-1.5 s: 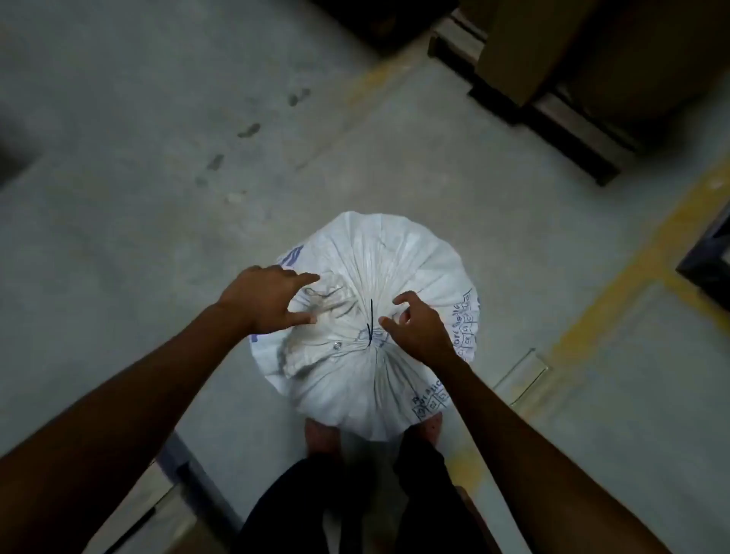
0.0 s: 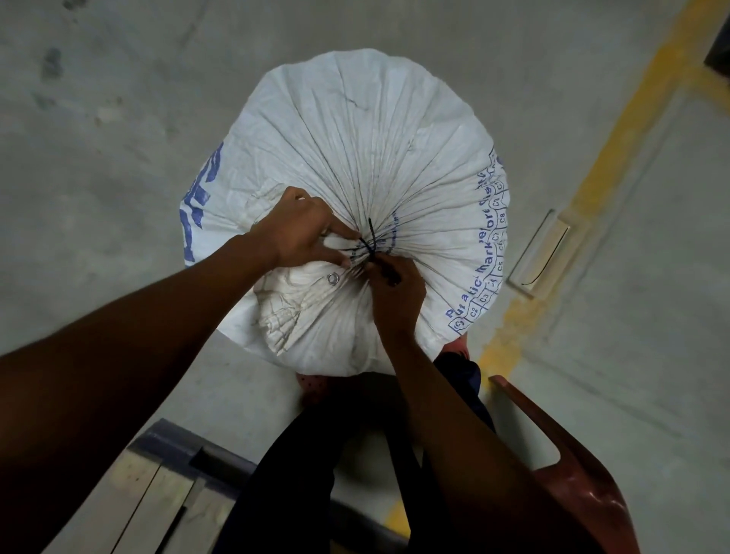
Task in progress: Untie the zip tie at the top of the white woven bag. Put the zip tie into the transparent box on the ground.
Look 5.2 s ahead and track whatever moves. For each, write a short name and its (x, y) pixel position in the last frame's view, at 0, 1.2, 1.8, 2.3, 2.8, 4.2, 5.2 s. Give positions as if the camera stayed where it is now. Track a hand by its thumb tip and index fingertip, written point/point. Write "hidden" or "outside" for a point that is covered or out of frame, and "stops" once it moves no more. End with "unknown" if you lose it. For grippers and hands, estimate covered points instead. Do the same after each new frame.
black zip tie: (371, 248) (384, 260) (375, 227) (357, 198) (399, 186) (545, 271) (547, 270)
left hand: (353, 262)/(361, 232) (377, 246)/(371, 236) (379, 206)/(366, 209) (355, 170)/(350, 169) (373, 157)/(365, 163) (546, 249)/(541, 249) (575, 236)/(594, 196)
right hand: (368, 268)/(374, 255) (402, 307)/(408, 295) (413, 268)/(407, 261) (354, 214)/(356, 215) (427, 194)/(413, 193) (559, 263)/(555, 259) (595, 247)/(618, 223)

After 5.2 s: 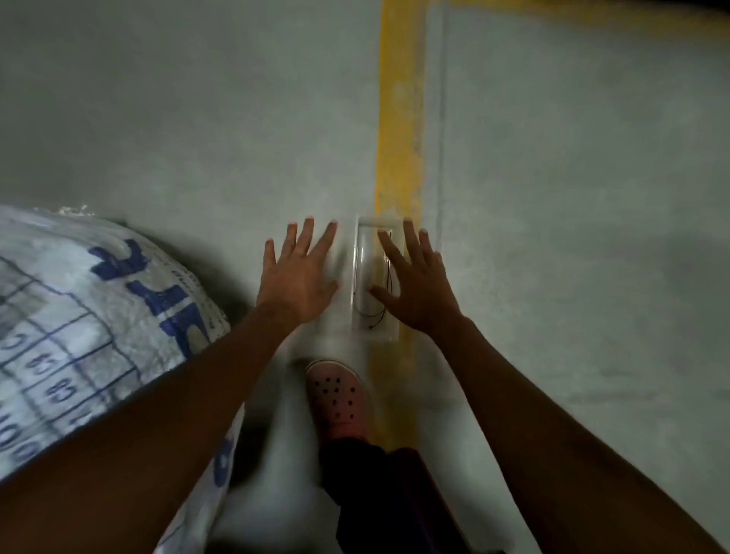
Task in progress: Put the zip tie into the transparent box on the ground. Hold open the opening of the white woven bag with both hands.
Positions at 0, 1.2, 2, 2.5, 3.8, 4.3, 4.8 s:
white woven bag: (103, 343) (103, 343) hidden hidden outside outside outside

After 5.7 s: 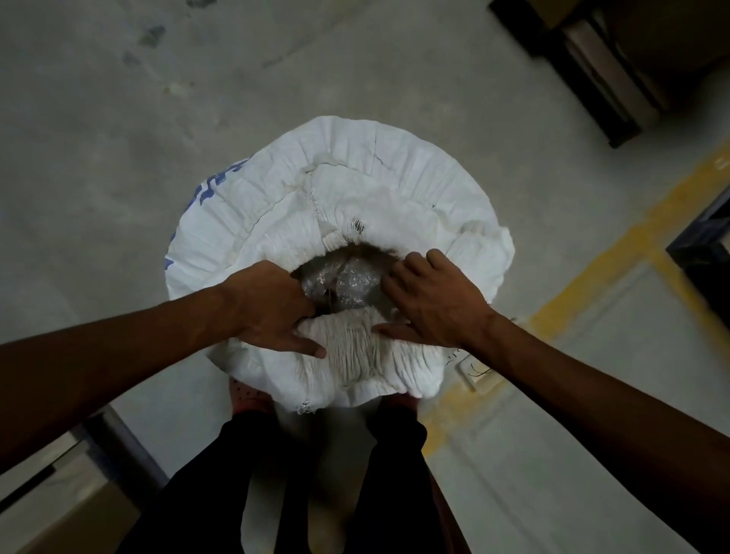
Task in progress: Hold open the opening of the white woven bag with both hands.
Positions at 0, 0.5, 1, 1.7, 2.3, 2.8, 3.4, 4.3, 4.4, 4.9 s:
left hand: (323, 352)/(310, 321) (325, 374)/(335, 331) (309, 338)/(325, 292) (326, 349)/(315, 307) (315, 231)/(301, 235) (287, 153)/(292, 183) (311, 228)/(284, 219) (259, 208)/(268, 226) (256, 204)/(263, 223) (262, 269)/(244, 284)
right hand: (375, 323)/(406, 284) (399, 388)/(402, 330) (409, 341)/(415, 289) (398, 300)/(418, 246) (414, 238)/(430, 252) (424, 180)/(401, 206) (407, 228)/(429, 227) (460, 232)/(437, 248) (459, 217)/(442, 247) (427, 270)/(467, 278)

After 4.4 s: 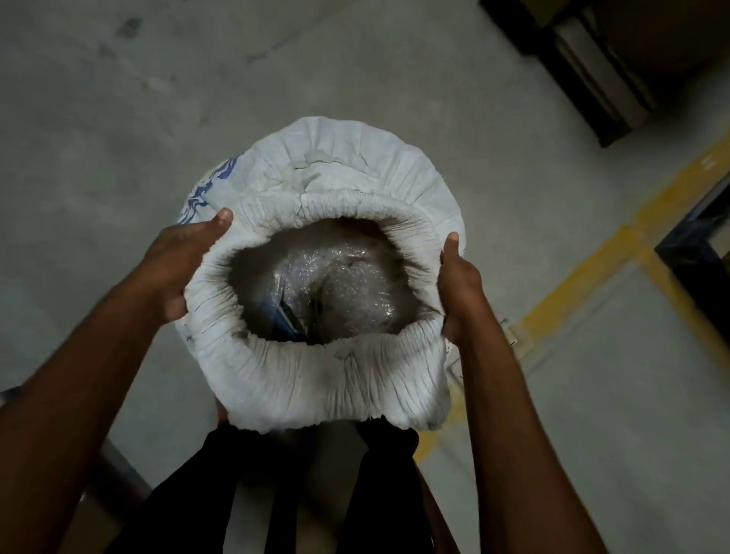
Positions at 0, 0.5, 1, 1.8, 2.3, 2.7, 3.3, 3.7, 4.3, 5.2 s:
white woven bag: (322, 272) (316, 265) (317, 265) (315, 269) (313, 271) (312, 266) (318, 269) (326, 276) (319, 267) (323, 231)
left hand: (233, 210)/(243, 229) (242, 279)/(224, 294) (218, 281)/(246, 312) (189, 240)/(209, 258) (222, 262)/(227, 270) (244, 270)/(196, 268) (295, 339)/(298, 332) (266, 393)/(245, 378) (333, 269)/(306, 205) (290, 143)/(244, 76)
right hand: (451, 222)/(433, 252) (418, 279)/(459, 286) (405, 272)/(408, 289) (470, 275)/(437, 282) (474, 277)/(422, 282) (463, 287)/(430, 306) (367, 332)/(378, 337) (395, 402)/(398, 360) (375, 230)/(404, 211) (396, 152)/(430, 98)

